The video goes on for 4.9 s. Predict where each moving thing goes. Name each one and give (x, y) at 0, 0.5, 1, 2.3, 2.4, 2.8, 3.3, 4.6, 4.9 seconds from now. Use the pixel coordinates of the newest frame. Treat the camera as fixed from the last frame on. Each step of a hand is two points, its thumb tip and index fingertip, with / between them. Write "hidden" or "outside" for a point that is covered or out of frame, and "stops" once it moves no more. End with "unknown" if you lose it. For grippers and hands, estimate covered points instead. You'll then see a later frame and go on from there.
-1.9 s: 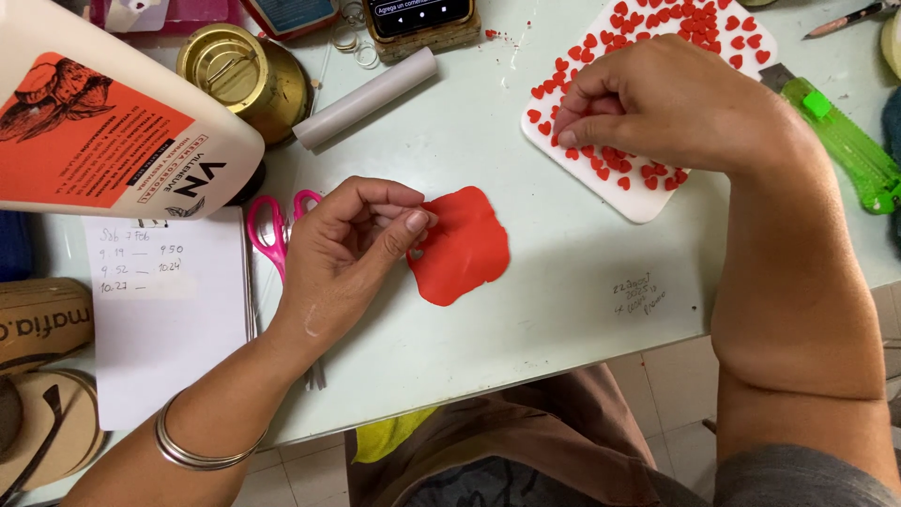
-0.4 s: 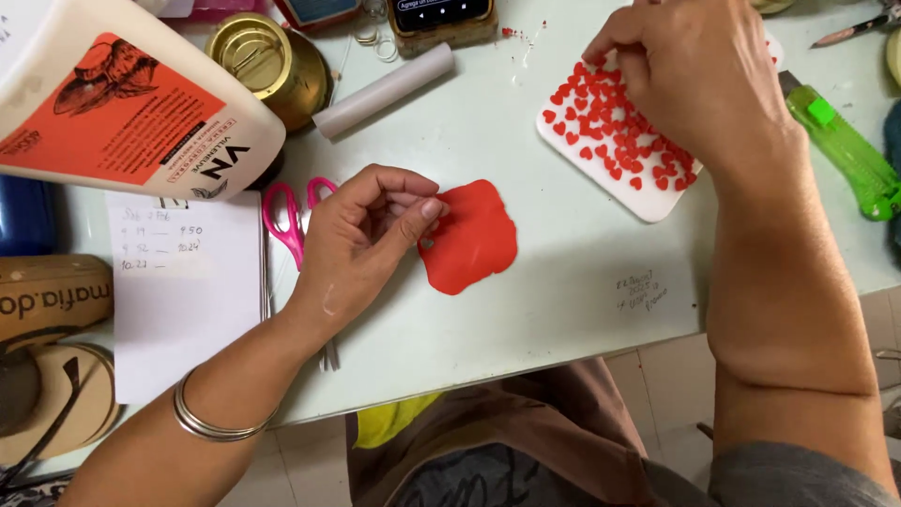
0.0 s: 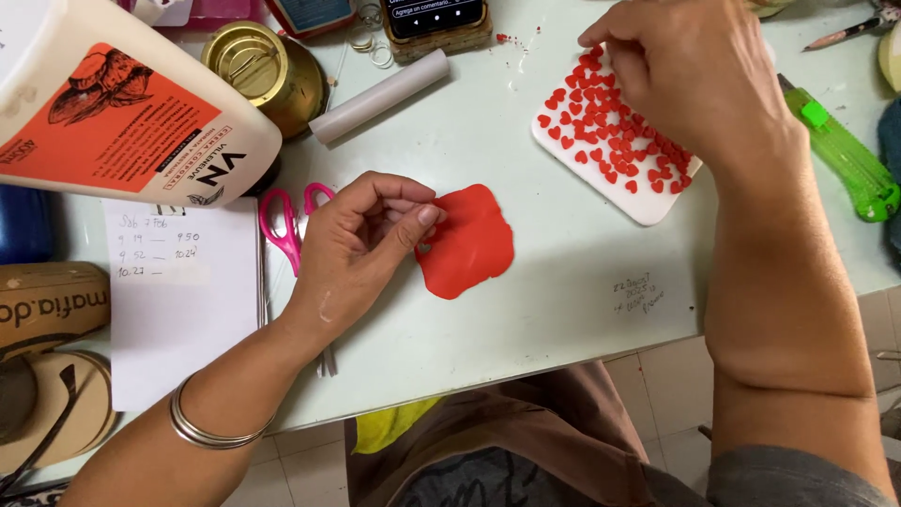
small metal heart cutter: hidden hidden (493, 161) (416, 212) (416, 212) (415, 211) (441, 184) hidden hidden
left hand: (429, 216)/(431, 201) (414, 203)/(414, 185) (388, 210)/(401, 207) (391, 218)/(394, 226) (384, 217)/(393, 228) (386, 220)/(392, 228) (416, 227)/(399, 180) (272, 372)/(328, 384) (335, 398)/(386, 407)
right hand: (631, 39)/(591, 33) (600, 56)/(598, 41) (501, 163)/(484, 155) (453, 198)/(435, 198) (455, 195)/(437, 200) (433, 202)/(435, 188) (455, 184)/(464, 140) (523, 344)/(537, 350) (544, 377)/(579, 364)

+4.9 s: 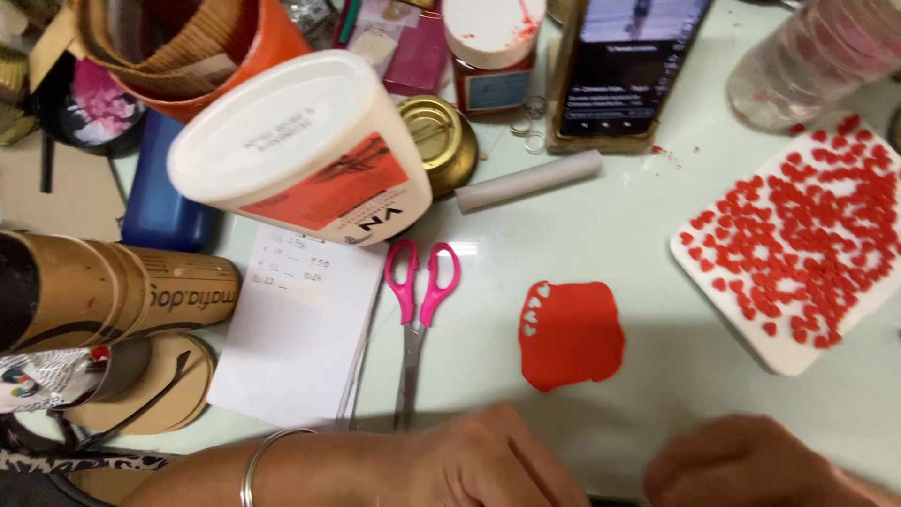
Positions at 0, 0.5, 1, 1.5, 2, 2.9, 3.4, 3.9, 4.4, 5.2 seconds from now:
small metal heart cutter: hidden (621, 302) (616, 280) (643, 287) hidden hidden hidden hidden (619, 309) (544, 314)
tiny red clay heart: hidden hidden (593, 274) (578, 284) (589, 299) hidden hidden (805, 348) hidden hidden
left hand: outside (604, 321)/(605, 298) (573, 288)/(588, 258) (566, 301)/(566, 271) (574, 318)/(584, 298) (580, 324)/(590, 305) (596, 331)/(597, 320) (582, 299)/(585, 295) (524, 291)/(533, 289) (518, 283)/(527, 286)
right hand: outside (627, 321)/(616, 283) (624, 299)/(616, 266) (661, 275)/(632, 265) (595, 287)/(585, 288) (594, 308)/(590, 304) (813, 301)/(809, 306) (812, 352)/(842, 342) (629, 317)/(620, 304) (563, 311)/(560, 315)

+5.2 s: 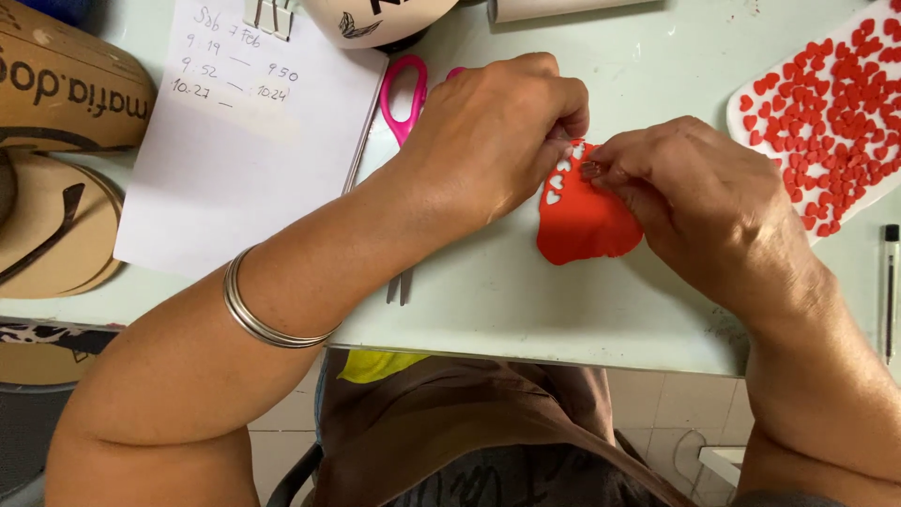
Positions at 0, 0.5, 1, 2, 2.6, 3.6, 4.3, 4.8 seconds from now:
small metal heart cutter: (591, 169) (586, 167) (594, 163) hidden hidden (755, 370) (716, 142) (768, 171)
left hand: (550, 135)/(561, 140) (556, 133)/(563, 138) (553, 133)/(565, 139) outside (621, 506)/(608, 486) (703, 366)/(720, 347) (653, 153)/(675, 125) (646, 139)/(652, 95)
right hand: (614, 167)/(614, 170) (612, 167)/(617, 180) (632, 172)/(642, 171) (779, 169)/(721, 172) (714, 212)/(657, 222) (817, 376)/(752, 248) (738, 145)/(736, 116) (672, 146)/(684, 113)

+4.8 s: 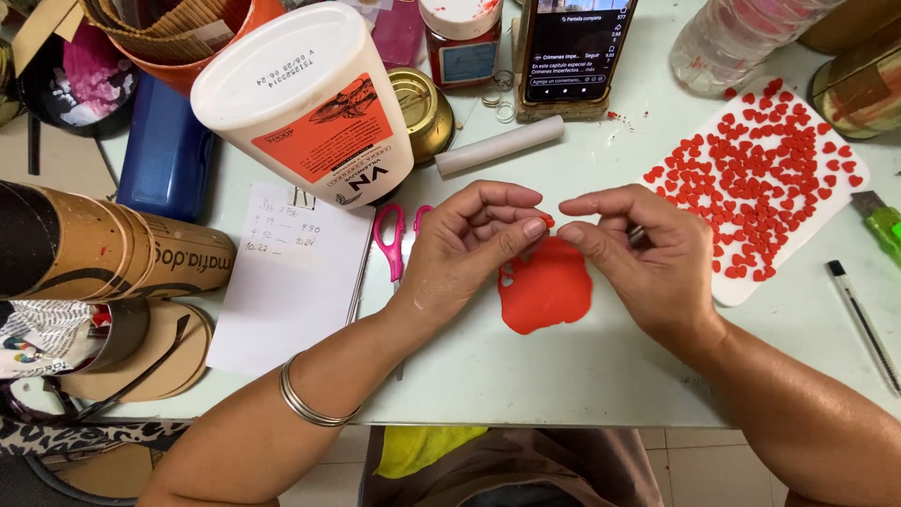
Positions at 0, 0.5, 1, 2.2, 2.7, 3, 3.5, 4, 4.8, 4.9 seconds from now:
small metal heart cutter: (636, 235) (629, 240) (634, 240) hidden hidden hidden hidden hidden (633, 243) (577, 236)
tiny red clay heart: (548, 221) (551, 222) (550, 222) (552, 228) (549, 226) (552, 226) (550, 227) (710, 259) hidden hidden
left hand: (535, 229)/(537, 202) (539, 233)/(547, 216) (537, 228)/(540, 224) (542, 240)/(560, 235) (539, 235)/(549, 235) (537, 234)/(557, 234) (533, 229)/(550, 230) (537, 234)/(535, 213) (503, 227)/(512, 229) (503, 227)/(511, 228)
right hand: (566, 229)/(569, 207) (559, 229)/(562, 220) (562, 230)/(564, 217) (566, 230)/(565, 221) (559, 234)/(560, 216) (559, 232)/(563, 217) (554, 232)/(560, 216) (710, 271)/(719, 272) (640, 250)/(623, 229) (585, 237)/(572, 225)

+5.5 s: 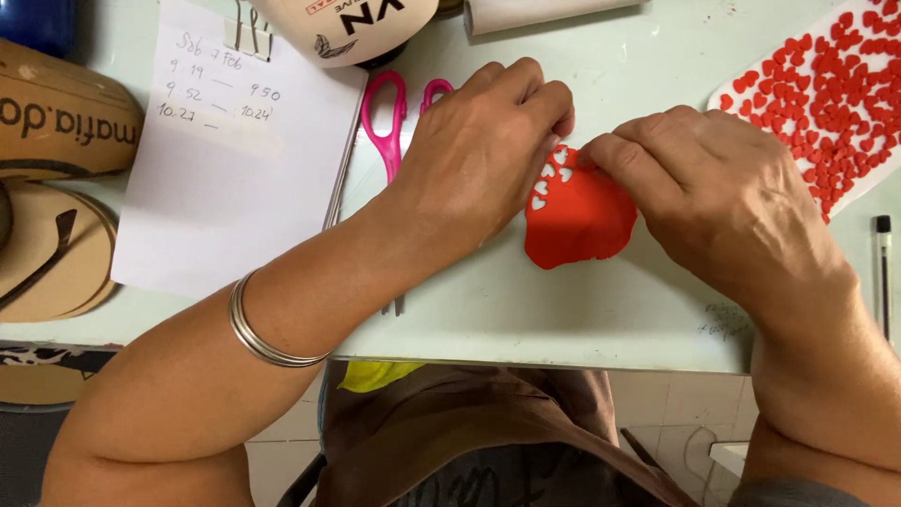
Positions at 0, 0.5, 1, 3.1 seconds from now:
small metal heart cutter: (613, 160) (578, 159) (587, 158) hidden
left hand: (536, 128)/(551, 131) (540, 127)/(550, 129) (545, 127)/(557, 129) (691, 466)/(596, 431)
right hand: (657, 141)/(601, 140) (647, 138)/(596, 140) (636, 147)/(607, 145) (789, 240)/(731, 220)

